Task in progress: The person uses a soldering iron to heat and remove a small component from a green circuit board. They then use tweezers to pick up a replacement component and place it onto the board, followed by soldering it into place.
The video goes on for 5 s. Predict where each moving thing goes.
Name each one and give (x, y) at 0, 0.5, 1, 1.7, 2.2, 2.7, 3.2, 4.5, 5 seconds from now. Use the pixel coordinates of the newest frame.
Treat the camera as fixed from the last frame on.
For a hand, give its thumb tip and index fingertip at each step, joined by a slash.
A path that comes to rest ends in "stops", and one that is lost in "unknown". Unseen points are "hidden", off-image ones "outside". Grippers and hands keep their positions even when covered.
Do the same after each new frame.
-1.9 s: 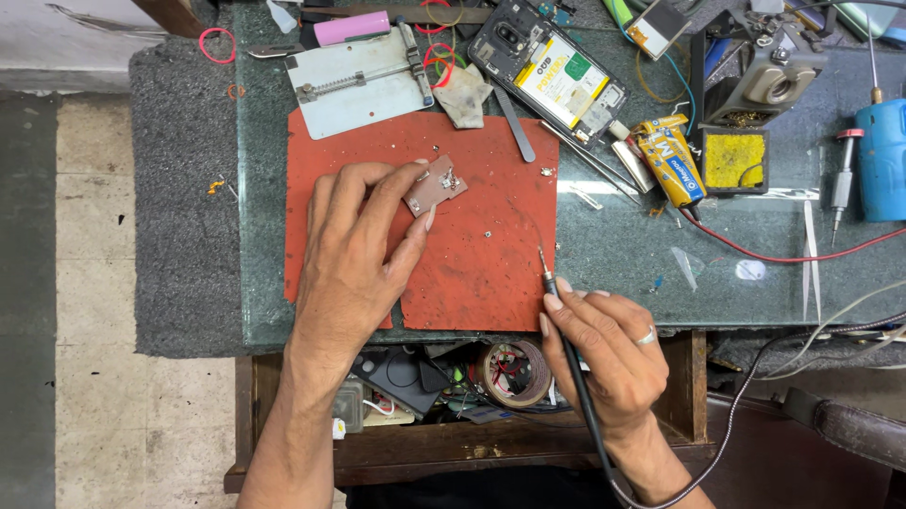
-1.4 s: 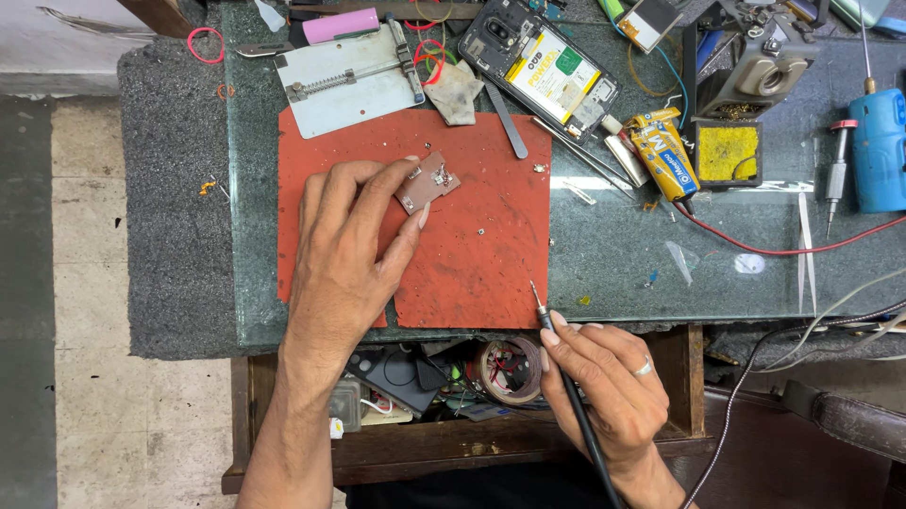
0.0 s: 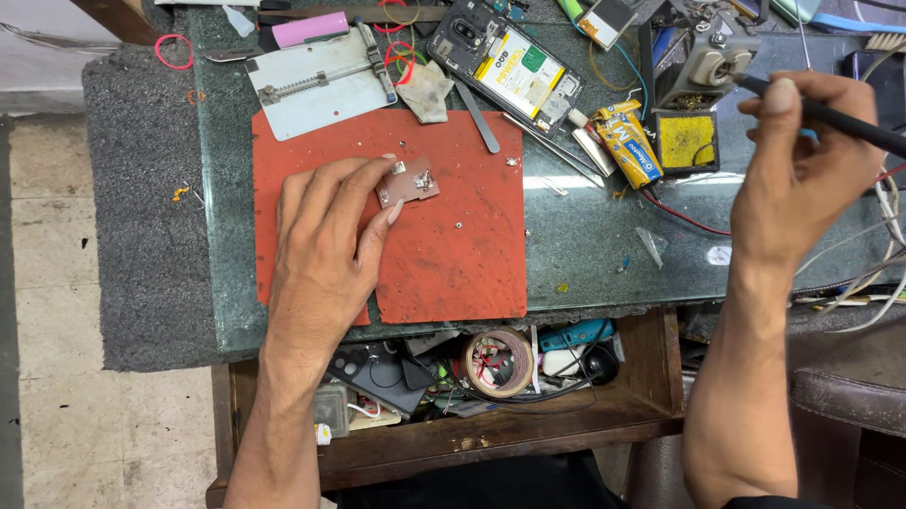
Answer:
black soldering iron: (828, 117) (768, 100) (725, 87) stops
small metal scalpel blade: (553, 187) (553, 187) (553, 187) (553, 187) (553, 187) (516, 191) (477, 195) (452, 194) (451, 195)
right hand: (779, 84)/(778, 88) (725, 83)/(726, 76) (685, 136)/(712, 141) (554, 168)/(553, 162) (546, 189)/(556, 178) (543, 207)/(553, 195) (480, 201)/(487, 189) (461, 197)/(457, 184) (465, 198)/(459, 185)

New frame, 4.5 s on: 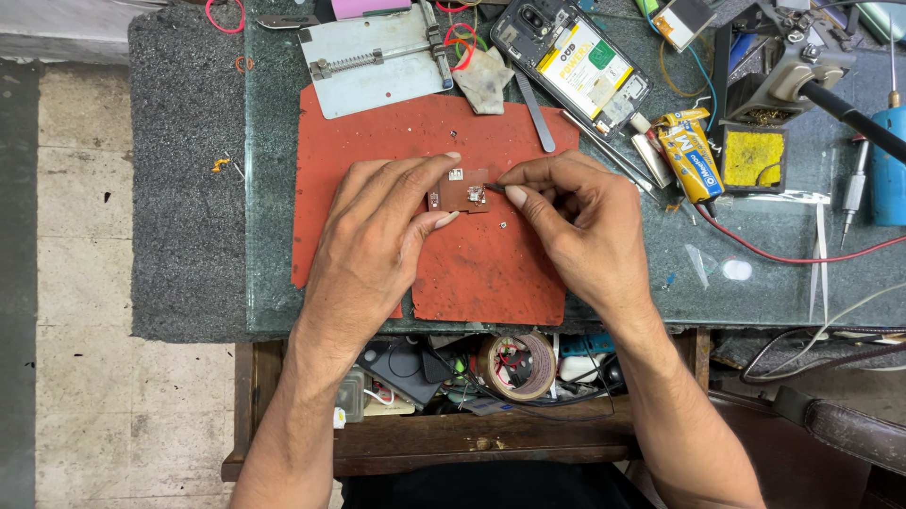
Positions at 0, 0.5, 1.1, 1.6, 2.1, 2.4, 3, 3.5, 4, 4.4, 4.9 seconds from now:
small metal scalpel blade: (500, 188) (499, 189) (499, 186) (494, 192) (493, 193) (492, 195) (492, 196) (490, 200) stops
left hand: (443, 218)/(449, 157) (443, 218)/(449, 157) (458, 230)/(450, 147) (462, 228)/(458, 171) stops
right hand: (514, 194)/(511, 179) (518, 196)/(514, 181) (516, 193)/(510, 175) (511, 200)/(508, 181) (510, 203)/(507, 185) (508, 206)/(504, 186) (507, 206)/(504, 188) (504, 210)/(502, 191) (506, 212)/(503, 194) stops

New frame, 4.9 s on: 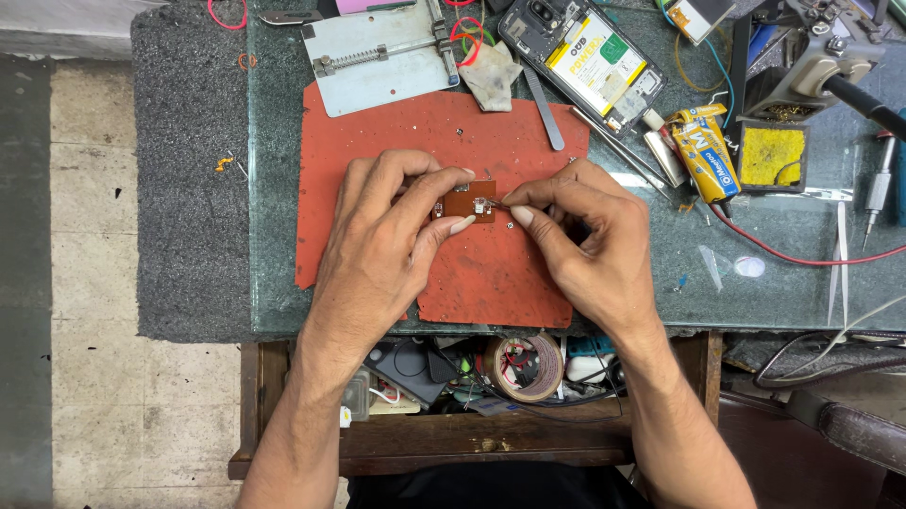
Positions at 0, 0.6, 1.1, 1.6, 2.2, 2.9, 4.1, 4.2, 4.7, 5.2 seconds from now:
small brown circuit board: (464, 201) (464, 202) (461, 202) (465, 201) (461, 197) (497, 209) (469, 201) stops
small metal scalpel blade: (503, 206) (504, 206) (501, 209) (500, 214) (505, 222) (525, 207) (575, 177) (592, 179) (559, 207) (529, 233)
left hand: (466, 228)/(466, 174) (467, 227)/(464, 174) (463, 228)/(464, 175) (466, 229)/(465, 173) (465, 228)/(463, 172) (473, 240)/(467, 178) (454, 225)/(456, 210) (451, 227)/(460, 211) (447, 241)/(466, 212) (513, 260)/(502, 211)
right hand: (519, 214)/(515, 196) (520, 214)/(516, 196) (519, 218)/(513, 201) (514, 221)/(509, 204) (526, 229)/(521, 214) (543, 220)/(542, 203) (590, 195)/(599, 183) (606, 191)/(617, 177) (757, 177)/(777, 166) (544, 245)/(552, 231)

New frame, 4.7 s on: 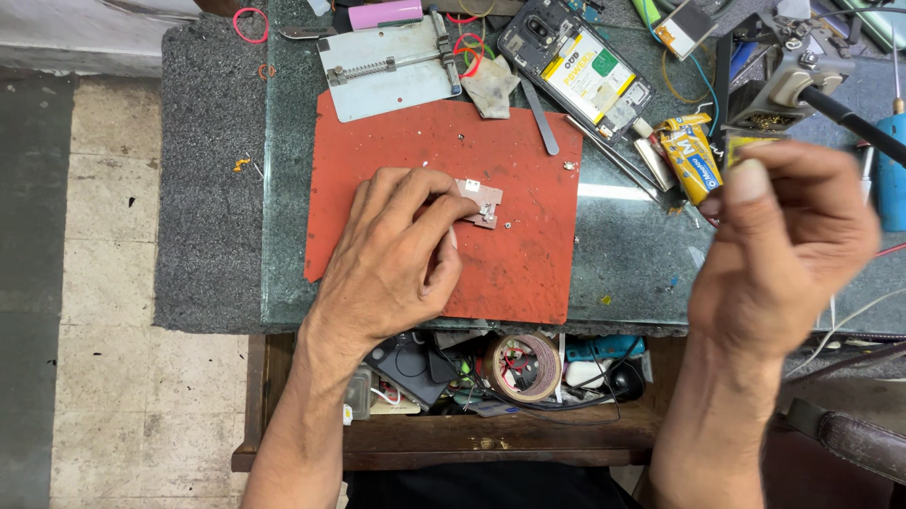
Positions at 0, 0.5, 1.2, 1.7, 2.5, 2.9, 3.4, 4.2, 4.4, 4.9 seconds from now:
small metal scalpel blade: (555, 205) (527, 230) (518, 238) (529, 222) (514, 239) (507, 244) (515, 230) (521, 226) (531, 220) (529, 215)
left hand: (449, 237)/(467, 209) (511, 254)/(500, 207) (472, 224)/(468, 215) (473, 226)/(471, 212) (492, 247)/(488, 228) (491, 246)/(492, 233) (486, 238)/(496, 219) (489, 236)/(496, 211) (478, 221)/(492, 195) (470, 225)/(462, 211)
right hand: (739, 175)/(757, 165) (541, 241)/(549, 228) (528, 245)/(540, 239) (541, 238)/(550, 223) (528, 247)/(537, 235) (514, 253)/(525, 242) (528, 244)/(536, 233) (529, 242)/(539, 228) (537, 236)/(544, 219) (536, 232)/(542, 216)

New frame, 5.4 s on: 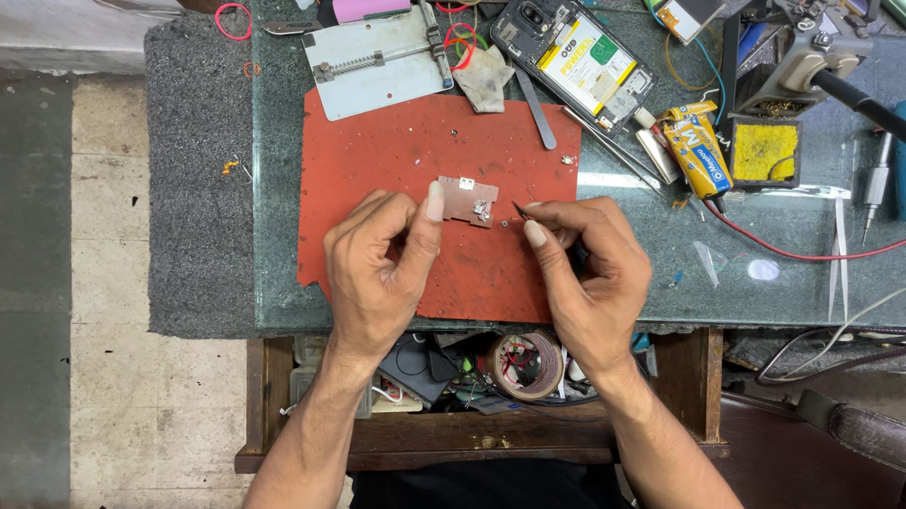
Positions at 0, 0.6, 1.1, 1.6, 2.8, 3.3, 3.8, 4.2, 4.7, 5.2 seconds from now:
small metal scalpel blade: (522, 212) (504, 214) (500, 216) (500, 216) (499, 216) (497, 220) stops
left hand: (442, 202)/(422, 251) (457, 212)/(456, 167) (462, 216)/(461, 187) stops
right hand: (530, 229)/(533, 213) (520, 227)/(519, 213) (520, 224)/(511, 209) (518, 222)/(510, 209) (518, 225)/(512, 211) stops

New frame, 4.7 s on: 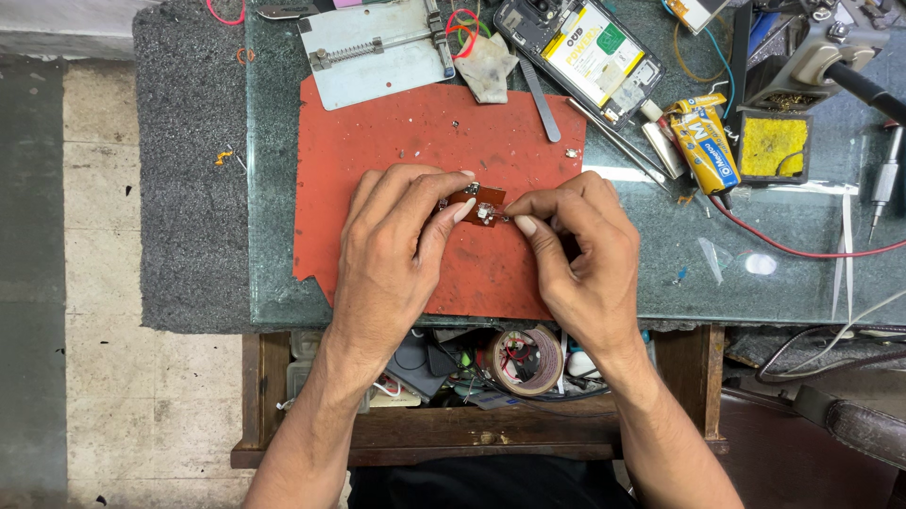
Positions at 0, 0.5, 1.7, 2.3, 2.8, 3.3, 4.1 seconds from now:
small metal scalpel blade: (505, 216) (502, 218) (500, 226) (499, 234) (518, 215) (509, 231) (518, 214)
left hand: (465, 209)/(465, 181) (466, 209)/(465, 179) (469, 210)/(468, 179) (468, 209)/(467, 175) (468, 209)/(466, 170) (498, 241)/(498, 223) (430, 184)/(418, 225)
right hand: (522, 221)/(517, 210) (520, 222)/(513, 210) (515, 229)/(508, 219) (517, 236)/(510, 227) (532, 225)/(533, 215) (519, 240)/(525, 227) (535, 216)/(538, 215)

